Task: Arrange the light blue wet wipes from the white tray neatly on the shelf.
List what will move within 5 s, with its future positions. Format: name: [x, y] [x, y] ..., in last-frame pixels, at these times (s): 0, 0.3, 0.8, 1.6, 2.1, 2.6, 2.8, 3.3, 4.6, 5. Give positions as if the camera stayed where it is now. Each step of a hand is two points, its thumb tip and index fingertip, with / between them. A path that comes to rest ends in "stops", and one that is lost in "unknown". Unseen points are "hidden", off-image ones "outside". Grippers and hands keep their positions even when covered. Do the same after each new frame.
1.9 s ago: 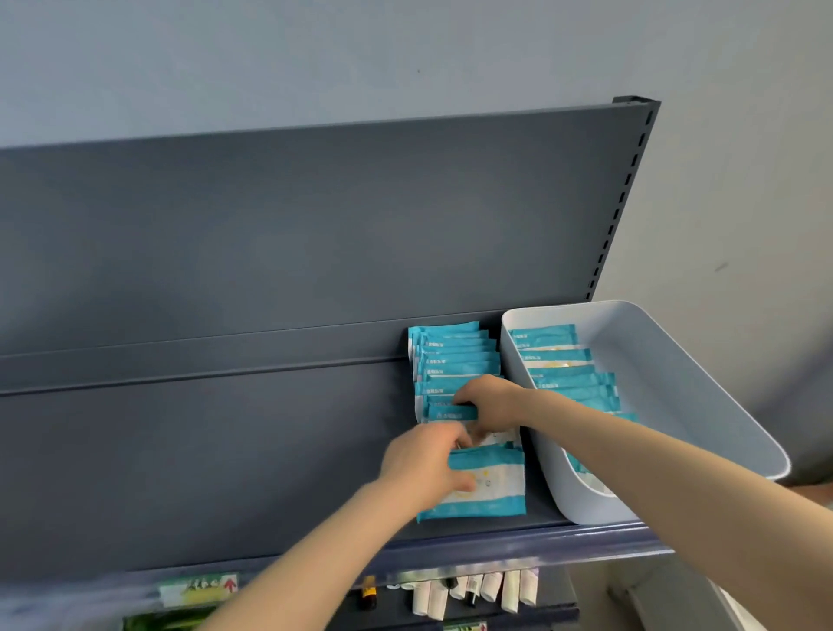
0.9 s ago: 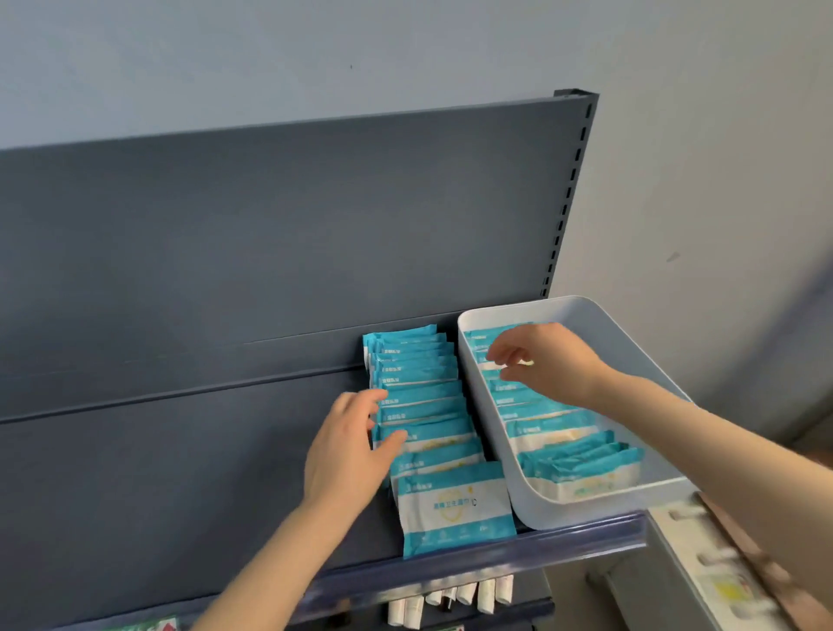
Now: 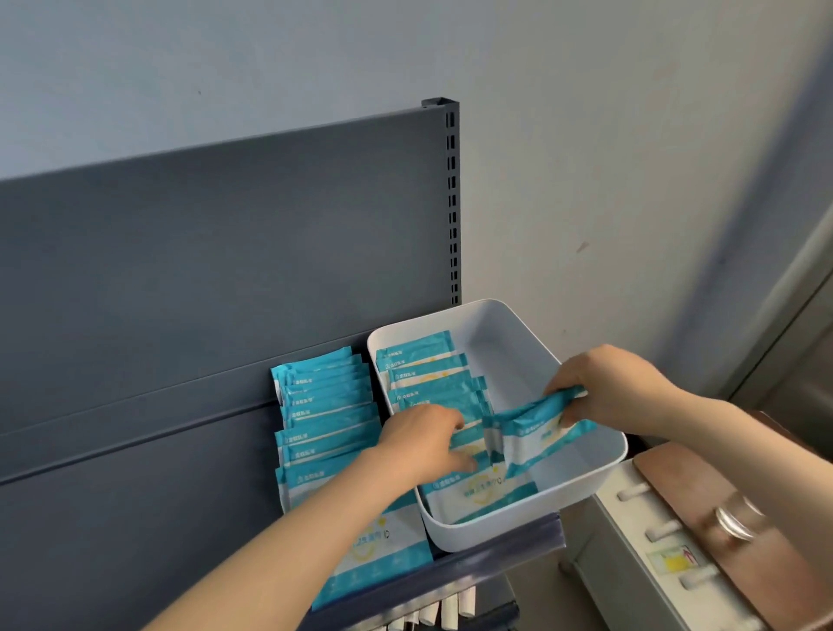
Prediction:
bunch of light blue wipe packs: [540, 429] [529, 379] [431, 313] [208, 456] [228, 447] [225, 451] [212, 452] [241, 458] stops
bunch of light blue wipe packs: [479, 484] [497, 480] [305, 369] [244, 403] [234, 401] stops
bunch of light blue wipe packs: hidden hidden [463, 459] [463, 459] [463, 459] [463, 459] [463, 459] [463, 459] [522, 433] [468, 372]
bunch of light blue wipe packs: [442, 397] [442, 397] [442, 397] [442, 397] [442, 397] [442, 397] [442, 397] [442, 397] [449, 421] [377, 338]
left hand: [479, 462]/[459, 423] [492, 492]/[466, 461] [287, 386]/[268, 369] [224, 404]/[227, 372] [202, 453]/[194, 417] [214, 455]/[198, 415] [207, 446]/[181, 396] [327, 371]/[337, 349] [455, 426]/[437, 399] [373, 344]/[352, 319]
right hand: [560, 415]/[538, 396] [556, 373]/[540, 354] [459, 324]/[452, 305] [239, 434]/[242, 420] [248, 430]/[249, 399] [250, 437]/[242, 391] [245, 420]/[241, 374] [444, 401]/[433, 382] [524, 417]/[509, 391] [473, 361]/[478, 344]

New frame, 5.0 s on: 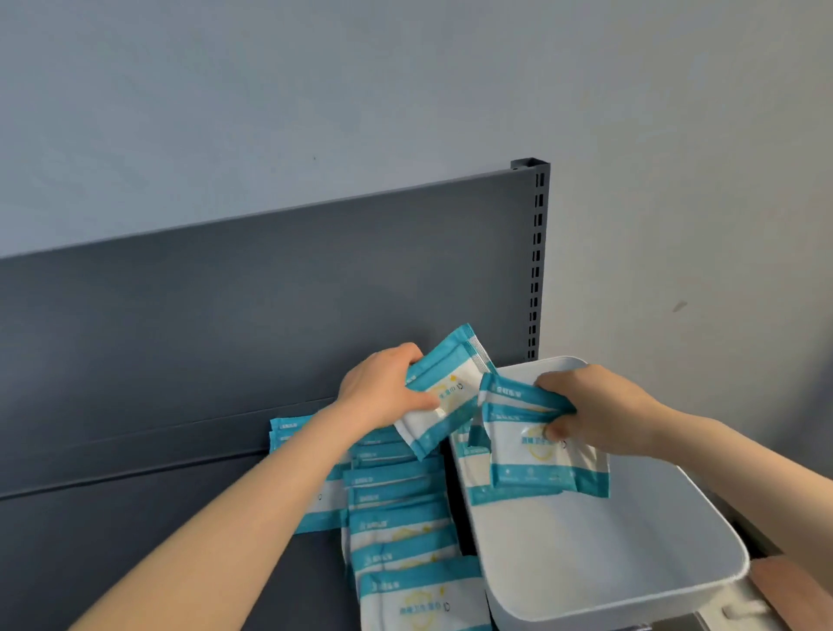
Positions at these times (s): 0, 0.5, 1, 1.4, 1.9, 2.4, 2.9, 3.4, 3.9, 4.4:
bunch of light blue wipe packs: [540, 440] [375, 465] [287, 579] [293, 564] [297, 559] [294, 506] stops
bunch of light blue wipe packs: [445, 390] [255, 515] [294, 491] [291, 476] stops
bunch of light blue wipe packs: [501, 479] [501, 479] [501, 479] [501, 479] [501, 479] [501, 479] [501, 479] [523, 465] [562, 482] [537, 427]
bunch of light blue wipe packs: [483, 401] [483, 401] [483, 401] [483, 401] [483, 401] [483, 401] [483, 401] [487, 418] [493, 438] [480, 380]
left hand: [441, 396]/[422, 368] [248, 511]/[258, 479] [286, 497]/[290, 462] [250, 575]/[250, 509] [258, 575]/[267, 520] [267, 507]/[258, 449] [411, 424]/[415, 388] [466, 402]/[480, 383] [498, 453]/[477, 405] [479, 393]/[462, 352]
right hand: [547, 427]/[553, 409] [374, 445]/[382, 424] [291, 545]/[292, 516] [291, 542]/[294, 497] [299, 562]/[287, 488] [421, 451]/[413, 415] [502, 472]/[486, 412] [542, 461]/[533, 435] [582, 474]/[569, 444] [549, 433]/[550, 405]

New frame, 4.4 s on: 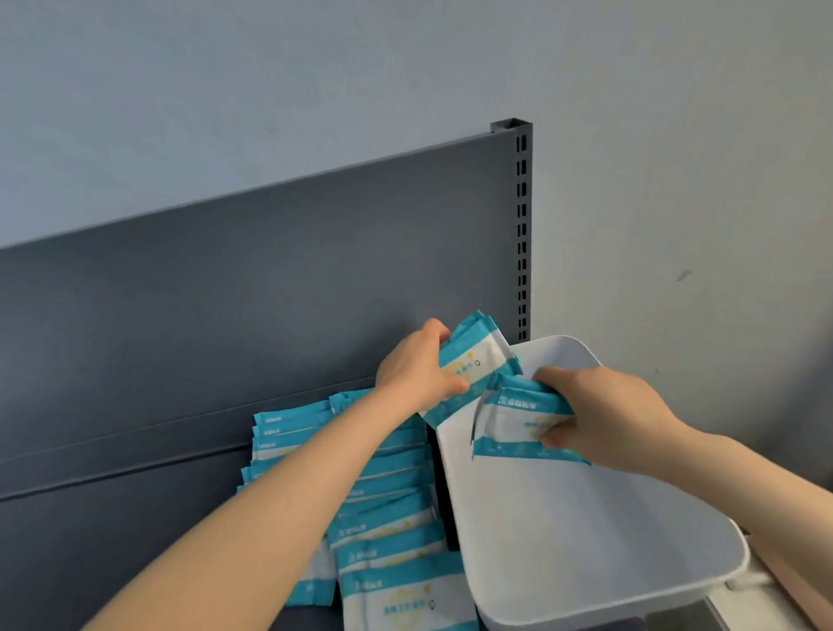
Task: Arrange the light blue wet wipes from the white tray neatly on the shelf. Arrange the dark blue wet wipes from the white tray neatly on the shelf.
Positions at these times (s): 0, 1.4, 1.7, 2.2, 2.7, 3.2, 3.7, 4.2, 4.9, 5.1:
white plastic tray: [586, 501] [586, 501] [586, 501] [586, 501] [586, 501] [549, 477] [549, 470] [498, 461] outside outside
bunch of light blue wipe packs: [525, 420] [253, 627] outside outside outside stops
bunch of light blue wipe packs: [469, 367] [269, 538] [274, 547] [270, 550] [270, 550] [270, 550] [270, 550] hidden hidden hidden
left hand: [466, 382]/[448, 338] [244, 526]/[252, 490] [239, 543]/[253, 532] [228, 576]/[225, 522] [362, 497]/[352, 437] [462, 517]/[432, 447] [456, 533]/[466, 463] [380, 564]/[401, 490] outside unknown
right hand: [539, 425]/[540, 395] [268, 616]/[256, 537] [267, 617]/[250, 547] outside/[260, 564] [491, 490]/[489, 436] [676, 488]/[659, 426] [712, 510]/[664, 428] [684, 512]/[628, 414] outside outside

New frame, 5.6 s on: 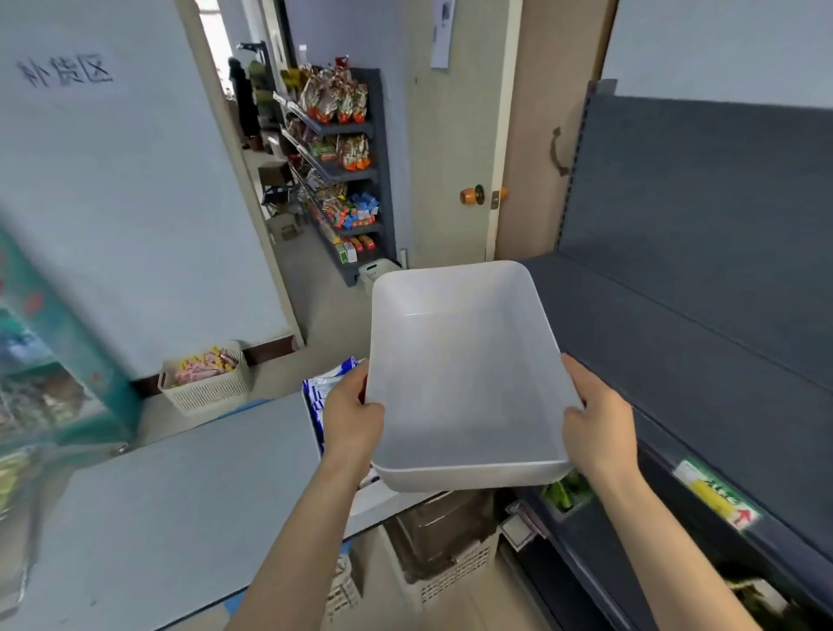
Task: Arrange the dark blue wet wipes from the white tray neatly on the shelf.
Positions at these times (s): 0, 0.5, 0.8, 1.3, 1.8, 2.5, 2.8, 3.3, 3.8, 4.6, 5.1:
white plastic tray: [469, 375] [358, 358] [282, 388] [187, 423] [186, 455] [198, 459] [202, 448] stops
white plastic tray: [358, 488] [358, 488] [358, 488] [358, 488] [358, 488] [358, 488] [358, 488] [358, 488] [345, 402] [325, 377] [303, 331]
left hand: [374, 411]/[390, 358] [292, 411]/[304, 373] [206, 441]/[218, 410] [92, 482]/[116, 447] [107, 507]/[126, 475] [133, 515]/[135, 493] [141, 502]/[127, 472] [325, 433]/[323, 420] [304, 437]/[300, 438] [278, 410]/[279, 411] [277, 349]/[282, 352]
right hand: [584, 411]/[556, 354] [446, 365]/[418, 330] [374, 382]/[349, 349] [284, 418]/[259, 395] [267, 459]/[253, 431] [266, 467]/[263, 439] [270, 448]/[263, 434] [396, 416]/[391, 398] [409, 424]/[405, 419] [400, 386]/[397, 385] [418, 357]/[407, 348]

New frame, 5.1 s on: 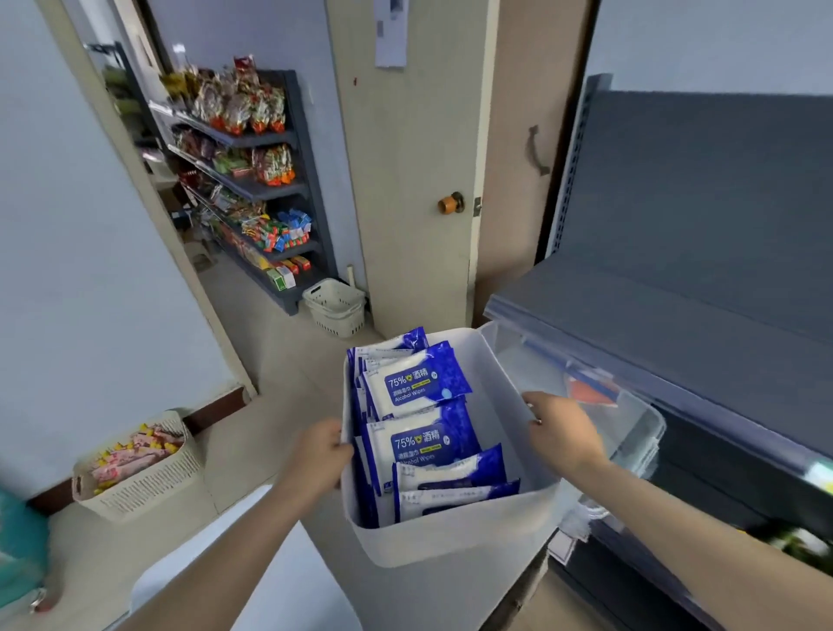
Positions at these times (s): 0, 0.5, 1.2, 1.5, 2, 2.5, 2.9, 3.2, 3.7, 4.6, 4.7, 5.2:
white plastic tray: [449, 442] [604, 428] outside outside [715, 328] [605, 305] [587, 294] [598, 285] [562, 285] [588, 288] stops
left hand: [346, 447]/[356, 451] [484, 392]/[502, 391] [758, 387]/[771, 386] [762, 345]/[774, 347] [641, 290]/[652, 283] [545, 282]/[556, 277] [558, 270]/[553, 273] [543, 278]/[542, 270] [578, 300]/[563, 293] [571, 287]/[581, 286] [571, 284]/[579, 284] [594, 235]/[566, 241]
right hand: [540, 421]/[515, 409] [775, 446]/[729, 418] outside outside outside/[828, 318] [694, 278]/[668, 275] [657, 258]/[636, 256] [604, 267]/[598, 275] [648, 327]/[632, 314] [671, 334]/[653, 319] [666, 336]/[652, 321] [649, 253]/[618, 240]

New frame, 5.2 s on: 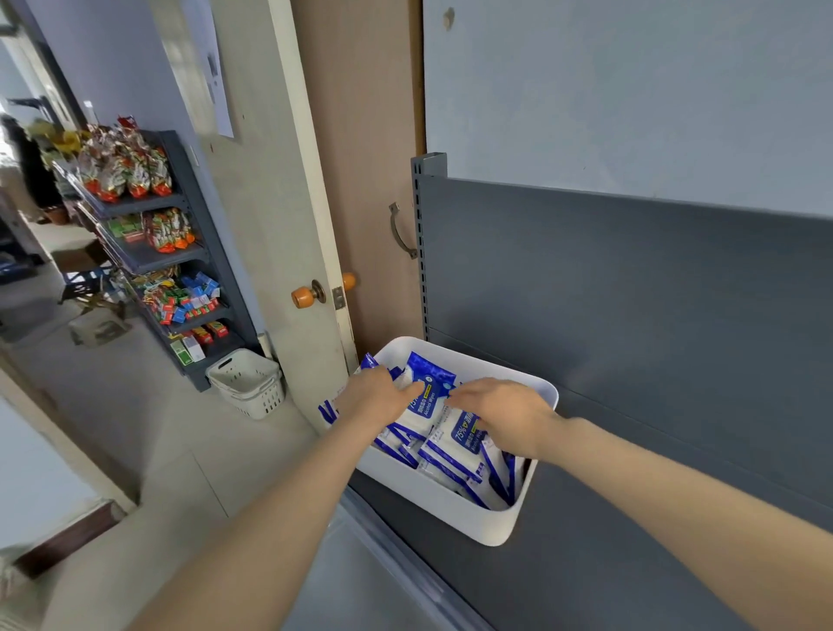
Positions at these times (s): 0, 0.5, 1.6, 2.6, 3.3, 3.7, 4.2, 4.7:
bunch of dark blue wipe packs: [422, 394] [420, 394] [725, 522] outside outside outside outside hidden
bunch of dark blue wipe packs: [461, 438] [464, 444] outside outside outside outside outside hidden
left hand: [419, 379]/[391, 382] [423, 395]/[396, 375] [697, 521]/[691, 501] outside outside outside/[826, 543] [484, 402]/[486, 378] [451, 426]/[435, 420]
right hand: [483, 415]/[443, 393] [483, 430]/[468, 419] outside outside outside outside [591, 492]/[570, 444] [515, 436]/[490, 428]

